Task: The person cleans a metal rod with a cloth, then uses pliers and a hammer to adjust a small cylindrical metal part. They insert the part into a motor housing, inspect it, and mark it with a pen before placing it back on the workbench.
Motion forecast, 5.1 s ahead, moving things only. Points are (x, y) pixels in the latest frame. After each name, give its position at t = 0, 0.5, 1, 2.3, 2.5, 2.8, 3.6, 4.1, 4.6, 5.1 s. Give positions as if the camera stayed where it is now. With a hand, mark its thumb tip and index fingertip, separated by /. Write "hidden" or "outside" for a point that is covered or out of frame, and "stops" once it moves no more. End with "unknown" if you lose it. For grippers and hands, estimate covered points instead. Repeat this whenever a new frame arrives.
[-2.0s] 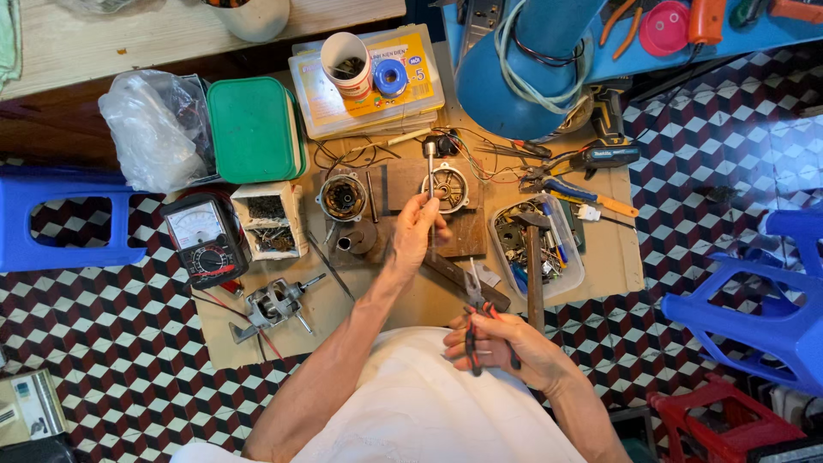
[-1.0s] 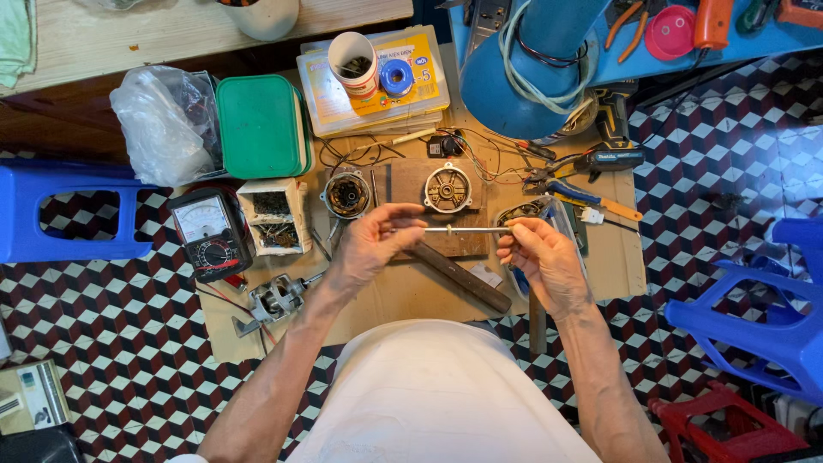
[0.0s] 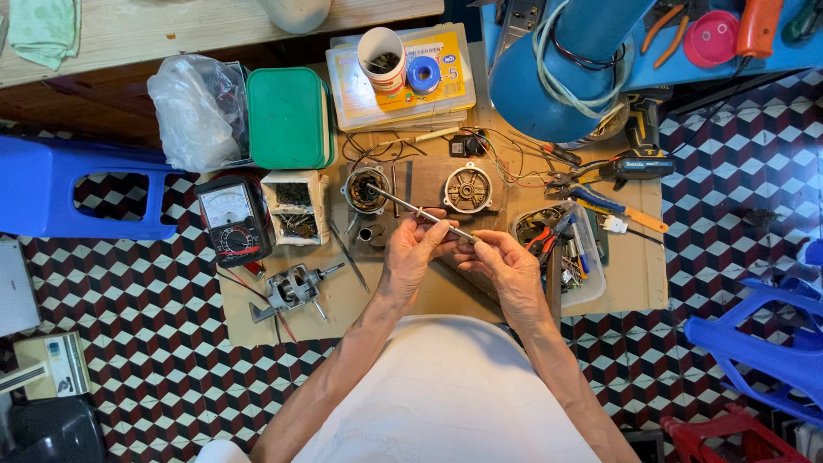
metal rod (motor shaft): (422, 212) (425, 207) (424, 212) (430, 216) (429, 212) (432, 214) (431, 213) (420, 213) (424, 215) (452, 213)
left hand: (441, 225)/(442, 213) (445, 221)/(445, 217) (439, 220)/(443, 217) (449, 225)/(449, 223) (454, 225)/(451, 219) (453, 223)/(452, 218) (451, 224)/(455, 217) (437, 220)/(446, 223) (442, 226)/(445, 223) (442, 235)/(441, 233)
right hand: (483, 244)/(471, 234) (476, 249)/(468, 236) (473, 251)/(470, 232) (479, 252)/(484, 234) (485, 261)/(489, 242) (491, 263)/(493, 249) (491, 264)/(489, 253) (492, 284)/(489, 277) (515, 288)/(510, 283) (543, 249)/(551, 253)

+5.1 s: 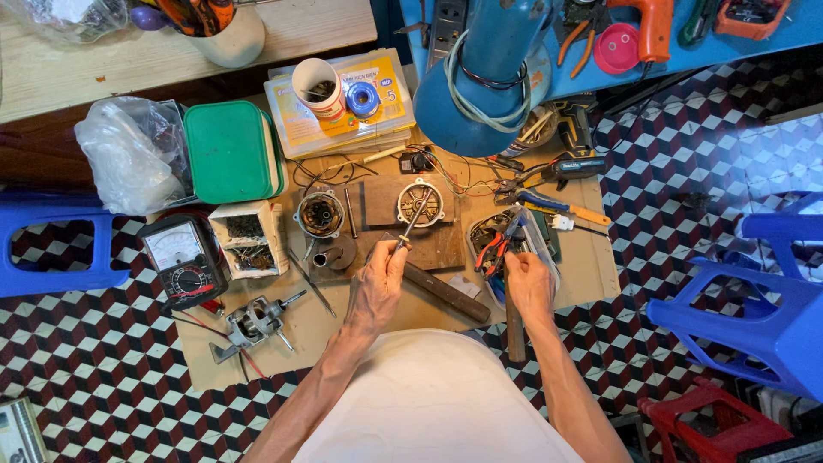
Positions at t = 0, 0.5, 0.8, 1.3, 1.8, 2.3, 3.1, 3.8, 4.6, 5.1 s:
metal rod (motor shaft): (409, 229) (421, 242) (428, 245) (426, 251) (428, 254) (469, 289) (520, 246) (439, 234) (404, 241) (291, 251)
red-and-black needle-nose pliers: (499, 244) (515, 256) (486, 258) (460, 257) (410, 298) (500, 328) (626, 334) (481, 296) (361, 312) (187, 347)
left hand: (401, 252)/(401, 249) (413, 260)/(408, 250) (417, 261)/(414, 250) (416, 266)/(413, 256) (416, 272)/(413, 261) (441, 297)/(441, 286) (471, 266)/(471, 282) (383, 292)/(384, 275) (335, 261)/(348, 258) (198, 278)/(216, 267)
right hand: (505, 255)/(514, 258) (514, 244)/(513, 248) (484, 267)/(478, 277) (476, 267)/(477, 254) (476, 275)/(475, 266) (508, 325)/(512, 345) (569, 272)/(573, 284) (485, 232)/(497, 245) (466, 262)/(472, 273) (328, 216)/(338, 227)

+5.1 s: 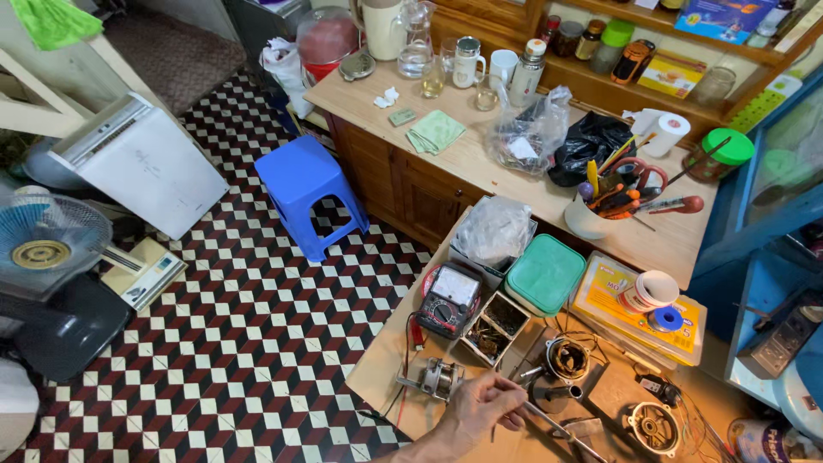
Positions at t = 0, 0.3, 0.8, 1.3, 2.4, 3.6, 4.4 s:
metal rod (motor shaft): (561, 430) (480, 377) (407, 299) (372, 276) outside outside outside
red-and-black needle-nose pliers: outside (524, 431) (438, 322) hidden outside outside outside
crumpled white tissue cloth: (386, 98) (386, 98) (386, 98) (403, 135) outside outside outside
left hand: (516, 396)/(518, 394) (432, 339)/(437, 342) (339, 193)/(347, 197) (401, 149)/(406, 142) outside outside (640, 462)/outside
right hand: (580, 420)/(577, 435) (493, 399)/(491, 413) (427, 298)/(425, 309) (419, 267)/(413, 276) outside outside outside

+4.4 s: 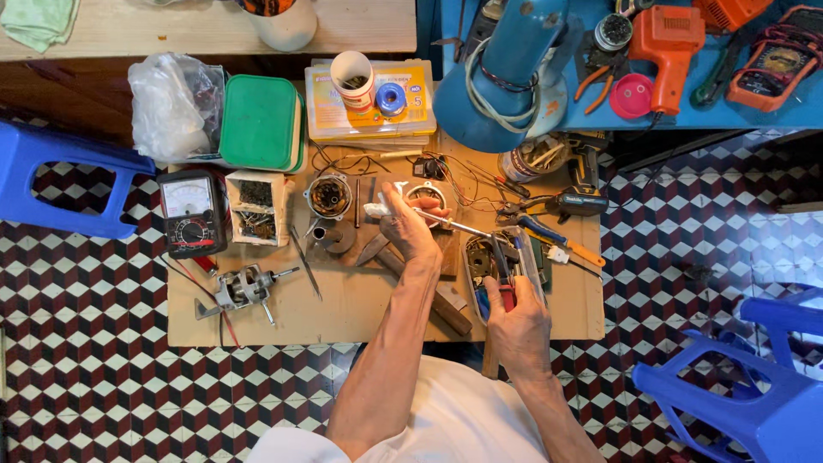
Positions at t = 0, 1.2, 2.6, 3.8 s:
metal rod (motor shaft): (446, 221) (478, 217) (535, 297) (507, 252)
red-and-black needle-nose pliers: (504, 283) (550, 255) (595, 308) (554, 295)
crumpled white tissue cloth: (386, 202) (386, 209) (460, 299) (439, 241)
left hand: (385, 186)/(411, 195) (397, 198)/(407, 230) (464, 339)/(439, 364) (447, 232)/(449, 262)
right hand: (489, 283)/(506, 296) (527, 252)/(542, 261) (564, 302)/(570, 305) (531, 290)/(531, 308)

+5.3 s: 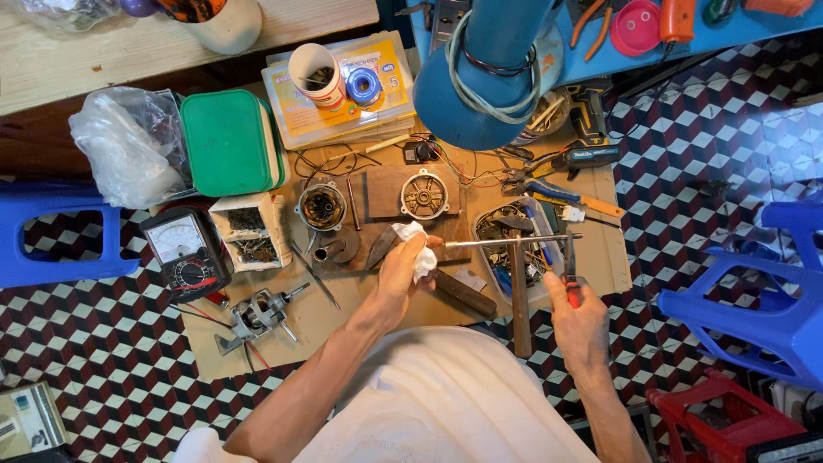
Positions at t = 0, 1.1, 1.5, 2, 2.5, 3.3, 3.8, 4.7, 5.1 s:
metal rod (motor shaft): (505, 242) (468, 246) (444, 224) (423, 223) (412, 244) (372, 267) (285, 261) (315, 253) (311, 253)
red-and-black needle-nose pliers: (571, 280) (479, 303) (537, 254) (533, 244) (543, 250) stops
crumpled white tissue cloth: (417, 248) (469, 222) stops
hammer with lighter brown wooden handle: (518, 277) (518, 277) (518, 277) (518, 277) (517, 252) (522, 289) (483, 279) (476, 283) (457, 287)
left hand: (419, 236)/(438, 246) (469, 234)/(468, 217) (458, 223)/(452, 207) (444, 213)/(432, 200) (411, 206)/(406, 192) (385, 272)/(379, 255) (274, 265)/(263, 256) (327, 249)/(316, 239) (324, 250)/(316, 242)
right hand: (550, 277)/(553, 298) (476, 312)/(467, 325) (527, 266)/(537, 278) (519, 250)/(539, 252) (505, 270)/(528, 254) (507, 286)/(516, 290) (473, 279)/(482, 287) (469, 283)/(475, 286) (450, 290)/(458, 288)

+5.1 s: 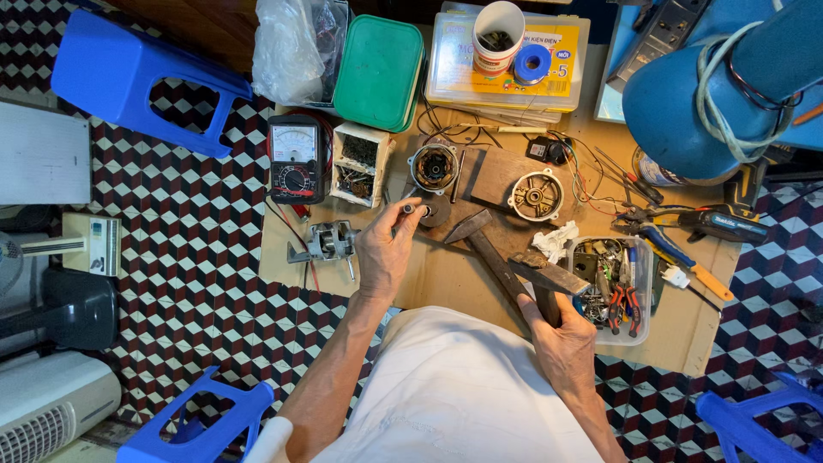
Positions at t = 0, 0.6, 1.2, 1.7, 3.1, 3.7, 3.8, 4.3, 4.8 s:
metal rod (motor shaft): (408, 211) (419, 219) (414, 213) (423, 217) (423, 213) (443, 209) (463, 211) (542, 216) (522, 220)
red-and-black needle-nose pliers: (624, 297) (624, 297) (624, 297) (624, 297) (634, 287) (652, 294) (663, 300) (626, 310) (503, 285)
hammer with lighter brown wooden handle: (548, 304) (549, 305) (492, 272) (514, 309) (610, 344) stops
left hand: (421, 213)/(415, 202) (426, 221)/(423, 207) (424, 214)/(420, 193) (430, 220)/(426, 204) (426, 212)/(418, 204) (424, 219)/(422, 199) (436, 216)/(434, 198) (467, 202)/(487, 200) (480, 211)/(494, 208)
right hand: (526, 300)/(531, 301) (526, 301)/(529, 294) (482, 280)/(491, 270) (502, 309)/(514, 293) (617, 300)/(641, 293) (644, 298)/(659, 302) (654, 303)/(669, 308) (600, 328)/(590, 289) (489, 295)/(482, 296)

